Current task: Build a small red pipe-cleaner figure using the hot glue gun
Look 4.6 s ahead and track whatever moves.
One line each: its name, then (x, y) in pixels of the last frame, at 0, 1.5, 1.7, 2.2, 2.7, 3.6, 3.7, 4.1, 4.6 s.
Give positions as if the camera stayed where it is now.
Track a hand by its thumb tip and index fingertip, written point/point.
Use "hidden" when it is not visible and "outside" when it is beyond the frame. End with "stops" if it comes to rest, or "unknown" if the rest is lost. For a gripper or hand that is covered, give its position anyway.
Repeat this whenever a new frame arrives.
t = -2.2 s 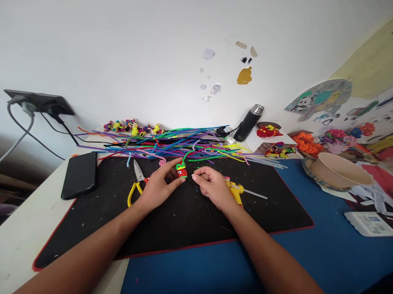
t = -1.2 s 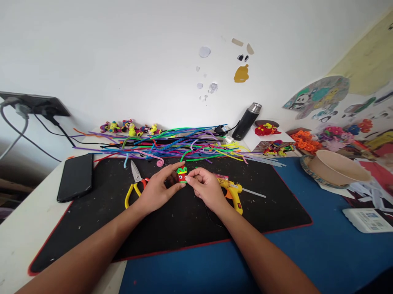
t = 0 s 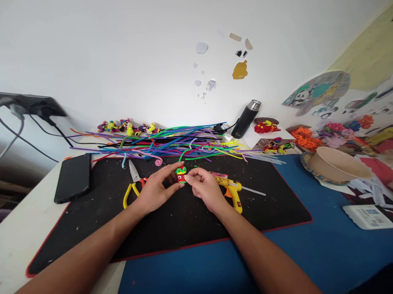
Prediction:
right hand: (184, 175)/(189, 179) (186, 180)/(184, 181) (185, 182)/(184, 184) (186, 185)/(186, 186) (186, 185)/(186, 187) stops

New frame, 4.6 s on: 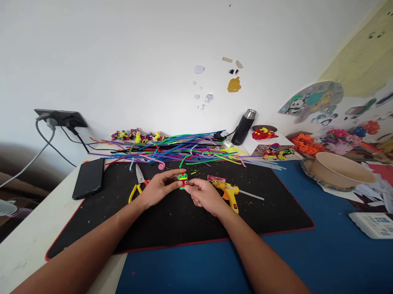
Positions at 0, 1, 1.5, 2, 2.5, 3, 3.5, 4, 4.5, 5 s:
left hand: (184, 183)/(186, 173) (186, 190)/(188, 171) (184, 186)/(188, 171) (184, 184)/(187, 172) (184, 183)/(180, 175) (189, 181)/(184, 183) (188, 182)/(184, 185) (190, 183)/(185, 186) (189, 183)/(184, 183) (186, 184)/(186, 183)

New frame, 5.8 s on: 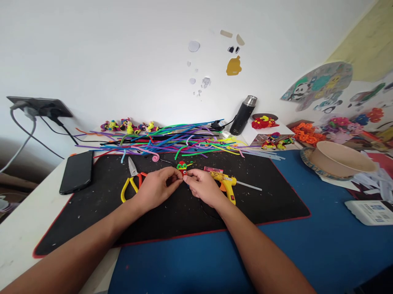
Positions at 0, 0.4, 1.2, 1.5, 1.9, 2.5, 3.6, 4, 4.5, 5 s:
red and green pipe-cleaner figure: (182, 169) (184, 170) (181, 172) (180, 172) (180, 171) (182, 171) (179, 173) (173, 166) (175, 169) (177, 170)
googly eye: (185, 172) (186, 171) (183, 174) (182, 175) (182, 174) (183, 172) (182, 173) (177, 167) (177, 169) (180, 171)
left hand: (180, 180)/(181, 181) (177, 179)/(177, 181) (182, 174)/(179, 166) (183, 176)/(180, 167) (182, 175)/(179, 166) (182, 175)/(178, 168) (185, 184)/(184, 160) (180, 174)/(177, 157) (180, 176)/(178, 159) (182, 178)/(180, 160)
right hand: (181, 178)/(183, 179) (182, 176)/(185, 177) (178, 179)/(181, 181) (178, 180)/(180, 182) (179, 179)/(180, 181) (180, 176)/(182, 179) (179, 177)/(182, 182) (180, 175)/(181, 181) (222, 185)/(222, 191) (225, 191)/(234, 198)

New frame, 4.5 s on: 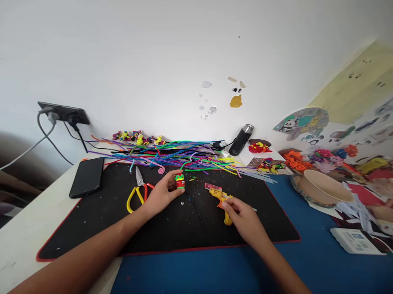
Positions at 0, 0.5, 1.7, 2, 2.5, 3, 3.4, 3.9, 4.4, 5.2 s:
yellow hot glue gun: (223, 200) (224, 201) (212, 204) (215, 196) (211, 188) (211, 186) (210, 190) (205, 189) (202, 193) (200, 193)
right hand: (222, 202)/(221, 208) (223, 208)/(231, 216) (213, 208)/(220, 214) (213, 203)/(221, 210) (219, 194)/(210, 197) (218, 197)/(207, 197) (206, 194)/(196, 198) (199, 191)/(194, 200) (194, 195)/(194, 209) (192, 195)/(196, 215)

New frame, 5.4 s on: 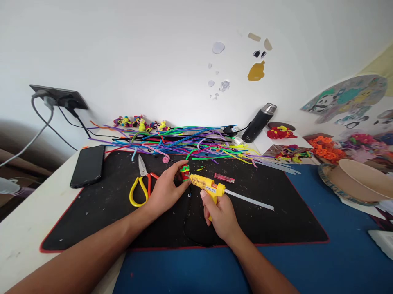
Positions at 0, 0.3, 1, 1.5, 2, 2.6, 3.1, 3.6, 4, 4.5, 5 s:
yellow hot glue gun: (210, 189) (210, 189) (211, 188) (210, 188) (211, 188) (212, 188) (223, 184) (216, 187) (214, 191) (214, 184) (214, 184)
right hand: (200, 189)/(205, 211) (199, 190)/(206, 214) (200, 189)/(207, 215) (199, 190)/(208, 216) (200, 190)/(208, 214) (199, 191)/(207, 211) (218, 179)/(208, 190) (213, 177)/(211, 192) (215, 200)/(218, 208) (191, 196)/(190, 194) (191, 200)/(188, 199)

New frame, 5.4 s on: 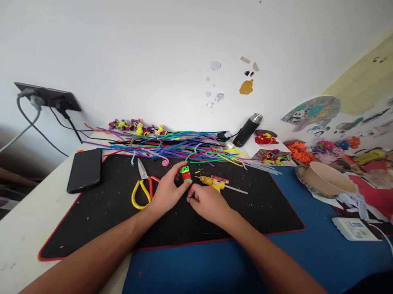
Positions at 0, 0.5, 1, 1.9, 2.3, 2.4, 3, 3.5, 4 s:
googly eye: hidden hidden (190, 190) (188, 181) stops
right hand: (191, 200)/(189, 199) (190, 200)/(188, 198) (192, 191)/(191, 192) (190, 182)/(189, 184) stops

